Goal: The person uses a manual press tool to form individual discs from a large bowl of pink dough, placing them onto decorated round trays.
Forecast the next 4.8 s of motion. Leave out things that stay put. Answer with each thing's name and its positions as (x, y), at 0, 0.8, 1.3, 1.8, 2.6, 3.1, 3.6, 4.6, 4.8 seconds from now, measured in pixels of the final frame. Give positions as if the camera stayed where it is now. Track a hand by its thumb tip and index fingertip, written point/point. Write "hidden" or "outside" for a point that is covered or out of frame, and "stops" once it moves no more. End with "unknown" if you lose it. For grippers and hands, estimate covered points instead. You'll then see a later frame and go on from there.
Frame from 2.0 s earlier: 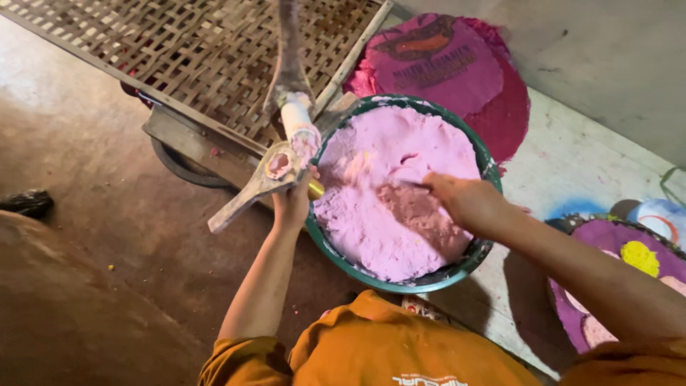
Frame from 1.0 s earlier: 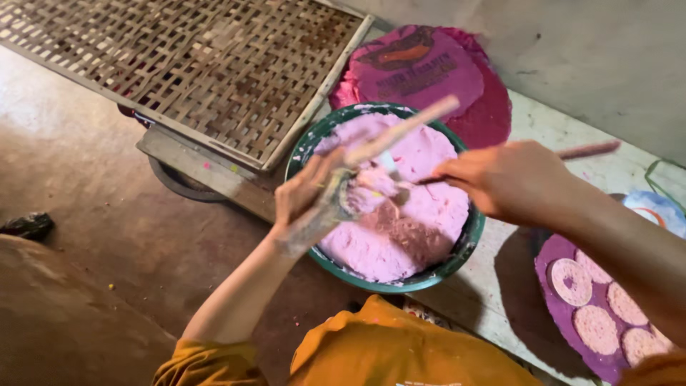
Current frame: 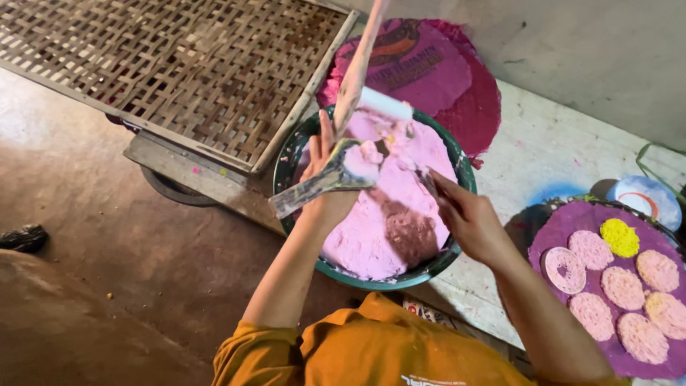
wooden dough press with brass barrel: (348, 145) (365, 189) (372, 180) (389, 183) (350, 142) (318, 106) (593, 299) outside (663, 271)
long wooden-handled spatula: (427, 180) (503, 203) (516, 194) (534, 220) (424, 183) (395, 214) (364, 216) stops
left hand: (362, 181)/(352, 143) (382, 203)/(377, 162) (392, 203)/(393, 167) (398, 212)/(391, 152) (367, 163)/(354, 136) (342, 146)/(336, 129) (547, 324)/(553, 294) (618, 188)/(671, 187) (588, 173)/(614, 188)
right hand: (434, 204)/(424, 176) (423, 217)/(408, 200) (427, 206)/(424, 199) (442, 214)/(440, 207) (425, 202)/(417, 174) (414, 217)/(401, 176) outside outside/(678, 336) outside

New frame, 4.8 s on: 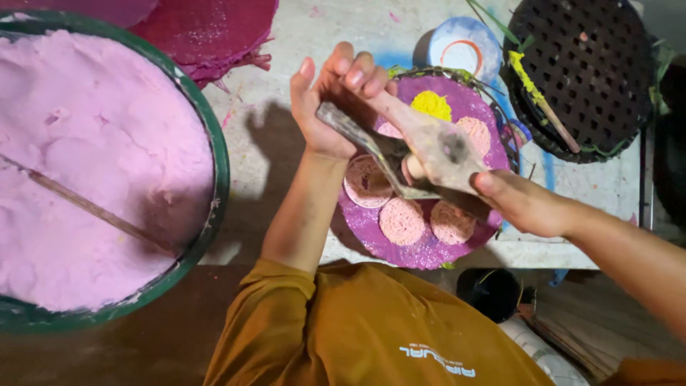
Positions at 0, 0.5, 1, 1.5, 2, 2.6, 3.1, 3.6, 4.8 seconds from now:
wooden dough press with brass barrel: (427, 159) (419, 150) (437, 133) (528, 73) (319, 16) (323, 22) stops
small ring mold: (368, 181) (368, 181) (368, 181) (362, 184) (275, 182) (281, 164) stops
purple round liner with dough discs: (420, 182) (420, 182) (420, 182) (420, 182) (420, 182) (420, 182) (420, 182) (423, 165) (468, 95)
stick coated with yellow dough: (543, 102) (543, 102) (543, 102) (543, 102) (543, 102) (543, 102) (616, 101) (474, 290) hidden
open-weave round bamboo tray: (485, 94) (485, 94) (485, 94) (485, 94) (485, 94) (485, 94) (485, 94) (484, 93) outside
dark woven round tray with green ties: (581, 73) (581, 73) (581, 73) (581, 73) (581, 73) (581, 73) (581, 73) (581, 73) (634, 39)
left hand: (305, 62)/(336, 77) (307, 36)/(347, 68) (343, 181)/(333, 133) (363, 214)/(351, 148) (299, 204)/(247, 165) (291, 193)/(270, 167) (342, 215)/(359, 203) (358, 205)/(345, 168) (412, 150)/(411, 133)
right hand: (482, 173)/(482, 200) (468, 177)/(439, 180) (480, 174)/(443, 172) (567, 131)/(486, 115) (334, 64)/(366, 40) (542, 56)/(549, 37) (576, 155)/(578, 156) (447, 302)/(437, 308) (608, 108)/(615, 109)

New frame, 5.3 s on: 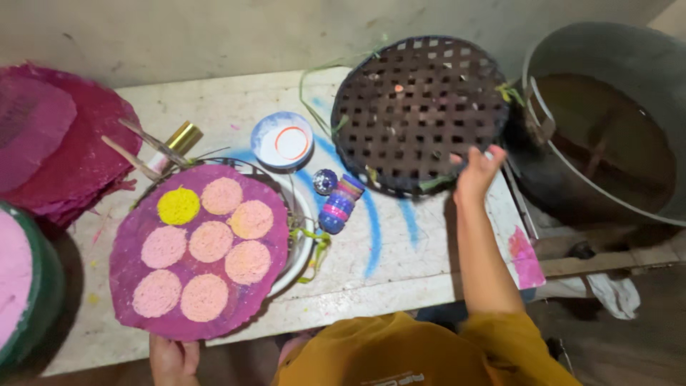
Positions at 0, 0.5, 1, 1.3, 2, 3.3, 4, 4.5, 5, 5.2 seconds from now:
purple round liner with dough discs: (202, 249) (198, 260) (186, 260) (186, 266) (248, 281) (355, 340) stops
open-weave round bamboo tray: (236, 166) (248, 174) (239, 162) (239, 162) (239, 162) (217, 269) (62, 354) stops
dark woven round tray with green ties: (420, 113) (433, 285) outside stops
bright pink round liner: (91, 145) (91, 145) (91, 145) (91, 145) (91, 145) (91, 145) (44, 175) outside (99, 224) (189, 249)
left hand: (164, 307)/(170, 289) (111, 333)/(125, 307) (88, 304)/(81, 298) (87, 300)/(83, 294) (154, 256)/(156, 252) (155, 314)/(146, 296) (109, 357)/(108, 338) (95, 356)/(94, 340) (18, 299)/(74, 265) (71, 300)/(119, 266)
right hand: (475, 144)/(492, 140) (549, 302)/(555, 290) (370, 250)/(370, 240) (244, 219)/(251, 213) (344, 249)/(351, 248) (298, 222)/(296, 206) (18, 259)/outside outside unknown

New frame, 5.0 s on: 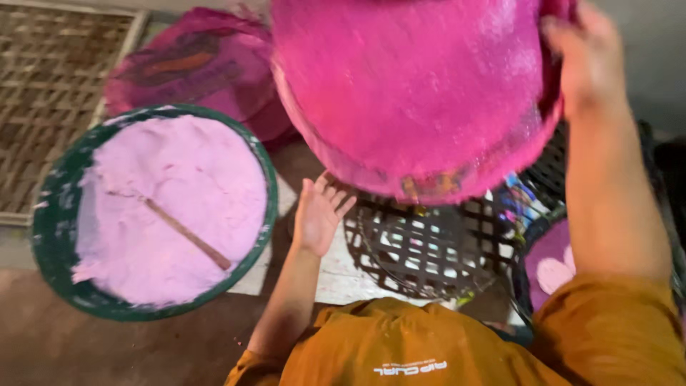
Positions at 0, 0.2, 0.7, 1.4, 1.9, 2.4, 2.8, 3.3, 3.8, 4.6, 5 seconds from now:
wooden dough press with brass barrel: (352, 127) (352, 127) (352, 127) (342, 81) (451, 161) (427, 203) (403, 200) (409, 187) (419, 189) (426, 182) (495, 184)
small ring mold: (308, 237) (308, 237) (308, 237) (300, 235) (395, 227) stops
bright pink round liner: (390, 143) (468, 181) (451, 226) (443, 230) stops
left hand: (306, 184)/(334, 171) (358, 196)/(372, 182) (362, 225)/(342, 196) (311, 254)/(310, 250) (383, 225)/(386, 195) (336, 163)/(361, 160) (318, 164)/(338, 166) (332, 146)/(351, 150) (342, 149)/(359, 153) (361, 198)/(373, 193) (410, 239)/(396, 208)

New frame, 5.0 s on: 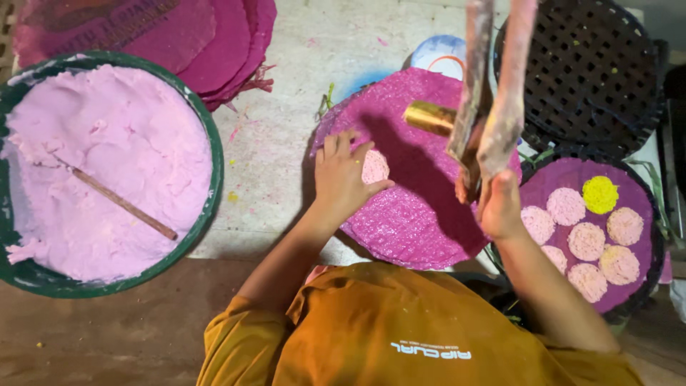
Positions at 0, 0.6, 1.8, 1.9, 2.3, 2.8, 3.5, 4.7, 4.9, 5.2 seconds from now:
wooden dough press with brass barrel: (482, 118) (574, 170) (569, 169) (569, 165) (562, 177) (542, 145) (394, 358) outside outside outside
long wooden-handled spatula: (114, 197) (114, 197) (114, 197) (114, 197) (114, 197) (114, 197) (114, 197) (13, 151) (2, 175) (29, 222)
small ring mold: (371, 168) (371, 168) (371, 168) (371, 168) (365, 178) (385, 116) stops
left hand: (386, 183)/(370, 149) (378, 143)/(382, 150) (129, 159)/(85, 122) (274, 183)/(250, 134) (372, 208)/(352, 143) (439, 189)/(455, 107) (368, 349)/(372, 324) (21, 243)/(4, 239) (40, 239)/(30, 232) (17, 241)/(7, 234)
right hand: (513, 178)/(466, 165) (578, 229)/(525, 190) (572, 227)/(531, 187) (572, 220)/(527, 183) (566, 235)/(520, 200) (510, 223)/(505, 220) (481, 375)/(462, 335) (49, 157)/(25, 141) (48, 186)/(13, 170) (68, 220)/(47, 227)

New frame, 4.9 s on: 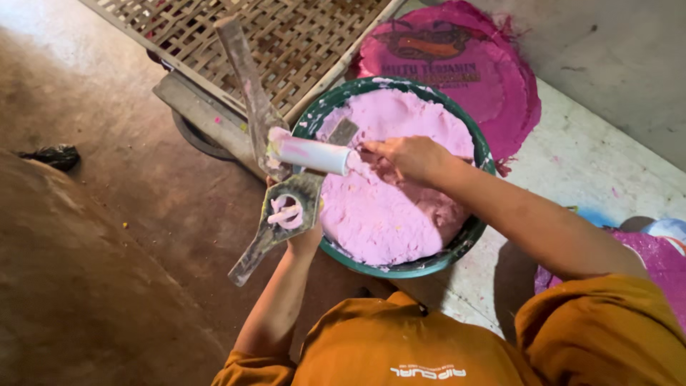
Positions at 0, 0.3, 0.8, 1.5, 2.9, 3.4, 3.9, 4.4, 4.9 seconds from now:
wooden dough press with brass barrel: (284, 180) (274, 178) (346, 167) (378, 136) (409, 181) (397, 181) (391, 158) (386, 165) (353, 137)
long wooden-handled spatula: (364, 150) (357, 188) (459, 181) (505, 195) (534, 211) (533, 222) (561, 187) (578, 191) (481, 172)
left hand: (318, 195)/(309, 185) (311, 188)/(299, 178) (360, 184)/(345, 144) (382, 171)/(379, 147) (423, 199)/(423, 159) (408, 193)/(406, 146) (405, 178)/(397, 139) (393, 190)/(391, 139) (376, 152)/(376, 134)
right hand: (380, 171)/(364, 149) (379, 201)/(356, 195) (483, 192)/(457, 177) (513, 207)/(499, 185) (458, 217)/(447, 200) (454, 221)/(437, 194) (463, 193)/(447, 179) (545, 207)/(505, 187) (510, 204)/(494, 173)

